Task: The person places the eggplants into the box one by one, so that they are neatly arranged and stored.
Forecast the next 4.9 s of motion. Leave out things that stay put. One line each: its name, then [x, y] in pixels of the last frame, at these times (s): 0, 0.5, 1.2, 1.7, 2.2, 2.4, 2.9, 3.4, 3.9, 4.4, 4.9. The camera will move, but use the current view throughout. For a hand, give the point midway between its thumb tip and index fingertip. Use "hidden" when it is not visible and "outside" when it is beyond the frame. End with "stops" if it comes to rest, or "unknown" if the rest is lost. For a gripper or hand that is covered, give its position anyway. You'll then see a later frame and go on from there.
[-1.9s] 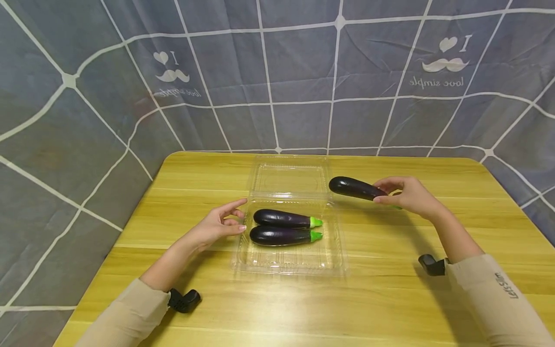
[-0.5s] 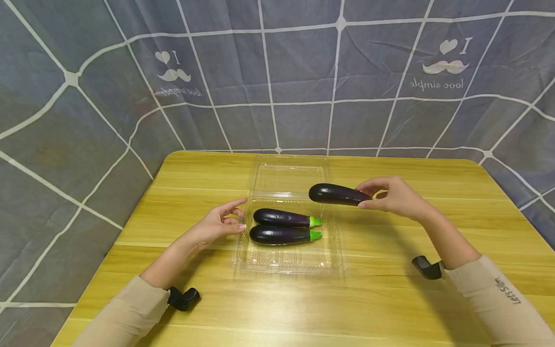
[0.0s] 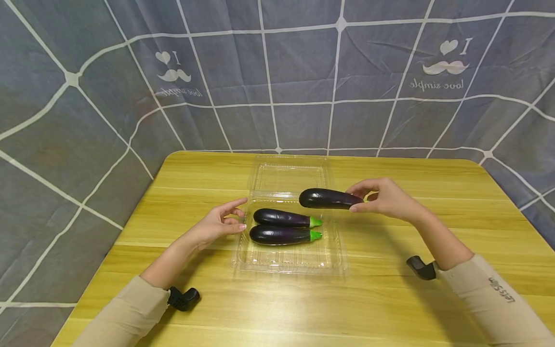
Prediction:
dark purple eggplant with green stem: [331, 200] [324, 202] [311, 205] [303, 212] [294, 218] [292, 222] [285, 232] [283, 241] [283, 248] [285, 250] [284, 252]
right hand: [346, 203] [339, 204] [327, 209] [319, 215] [311, 221] [308, 223] [302, 232] [297, 241] [295, 247] [296, 250] [293, 251]

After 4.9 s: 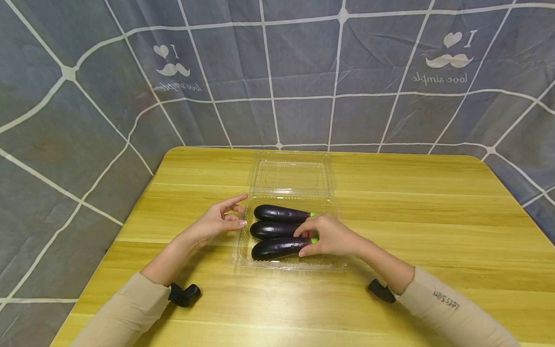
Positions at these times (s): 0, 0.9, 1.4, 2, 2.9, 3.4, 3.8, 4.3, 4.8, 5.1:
right hand: [294, 248] [291, 249] [293, 248] [293, 239] [314, 207] [325, 200] [328, 198] [331, 192] stops

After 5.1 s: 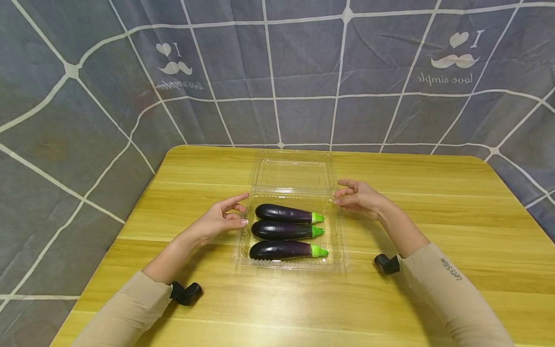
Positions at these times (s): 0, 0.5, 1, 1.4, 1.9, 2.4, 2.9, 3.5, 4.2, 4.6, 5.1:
clear plastic box with hinged lid: [292, 212] [292, 211] [294, 202] [294, 199] [294, 199] [294, 211] [294, 225] stops
left hand: [245, 209] [245, 209] [244, 210] [243, 207] [242, 203] [241, 201] [236, 195] [240, 200] stops
right hand: [335, 191] [335, 191] [337, 188] [336, 188] [337, 190] [338, 197] [341, 203] [341, 205] [340, 203] stops

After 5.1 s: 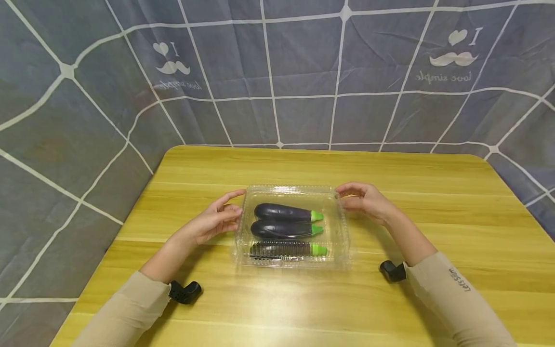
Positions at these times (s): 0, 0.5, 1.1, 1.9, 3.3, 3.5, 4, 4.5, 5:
left hand: [240, 201] [239, 203] [240, 204] [238, 201] [235, 238] stops
right hand: [336, 199] [342, 200] [347, 222] [341, 232] stops

